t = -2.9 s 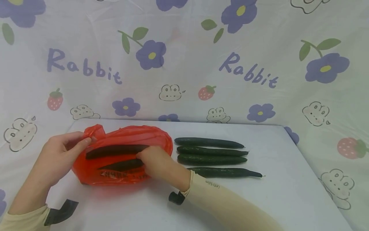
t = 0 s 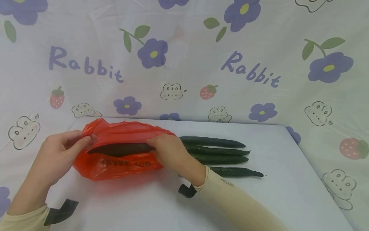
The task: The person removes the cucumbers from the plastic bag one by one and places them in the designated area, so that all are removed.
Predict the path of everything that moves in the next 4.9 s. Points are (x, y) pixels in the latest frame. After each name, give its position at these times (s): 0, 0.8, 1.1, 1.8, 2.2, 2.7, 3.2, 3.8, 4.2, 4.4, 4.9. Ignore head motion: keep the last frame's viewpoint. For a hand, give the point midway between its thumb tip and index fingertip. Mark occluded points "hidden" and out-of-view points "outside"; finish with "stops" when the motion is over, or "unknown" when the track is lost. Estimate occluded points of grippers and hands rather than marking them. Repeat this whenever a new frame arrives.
green cucumber: (134, 150) (131, 152) (136, 149) (146, 148) (153, 148) (165, 148) (177, 148) (190, 152) (198, 155) (202, 157) (210, 167)
right hand: (156, 146) (153, 148) (159, 144) (173, 144) (181, 146) (193, 145) (204, 146) (215, 148) (222, 152) (226, 155) (233, 162)

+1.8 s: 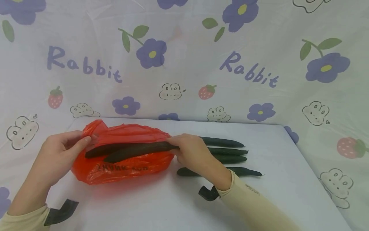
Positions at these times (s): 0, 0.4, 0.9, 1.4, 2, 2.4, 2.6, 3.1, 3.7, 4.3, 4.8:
green cucumber: (145, 148) (152, 147) (164, 147) (176, 148) (189, 151) (196, 154) (200, 157) (208, 166) (213, 177) (215, 186) (215, 187)
right hand: (172, 144) (180, 146) (191, 145) (202, 145) (213, 148) (221, 151) (225, 154) (232, 161) (234, 172) (233, 180) (233, 182)

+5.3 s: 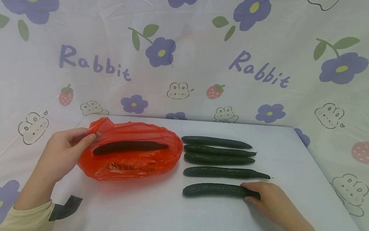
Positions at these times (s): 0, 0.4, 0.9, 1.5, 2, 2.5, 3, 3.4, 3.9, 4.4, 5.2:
green cucumber: (223, 189) (224, 188) (223, 189) (197, 189) stops
right hand: (241, 186) (242, 185) (241, 185) (238, 174) (228, 162) (213, 154) (202, 146) (193, 143) (183, 141) (175, 141) (162, 142)

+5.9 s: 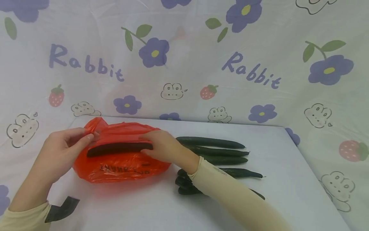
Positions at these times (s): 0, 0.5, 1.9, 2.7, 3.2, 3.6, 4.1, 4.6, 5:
green cucumber: (125, 148) (125, 146) (128, 147) (128, 147) (127, 147) (127, 144) stops

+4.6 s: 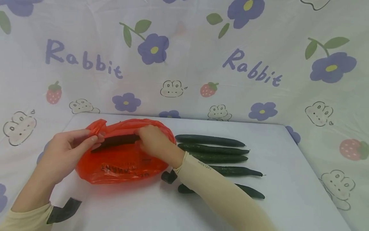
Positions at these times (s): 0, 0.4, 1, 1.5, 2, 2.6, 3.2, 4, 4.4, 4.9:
green cucumber: (126, 139) (126, 142) (127, 144) (128, 143) (133, 140) (139, 140) (153, 139) (179, 146) (198, 155) (211, 169)
right hand: (144, 138) (142, 140) (148, 143) (148, 142) (154, 138) (165, 139) (181, 143) (205, 146) (223, 155) (236, 168)

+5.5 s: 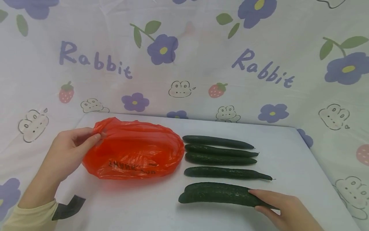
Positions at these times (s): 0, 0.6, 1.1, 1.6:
green cucumber: (225, 196) (226, 205) stops
right hand: (248, 194) (244, 201) stops

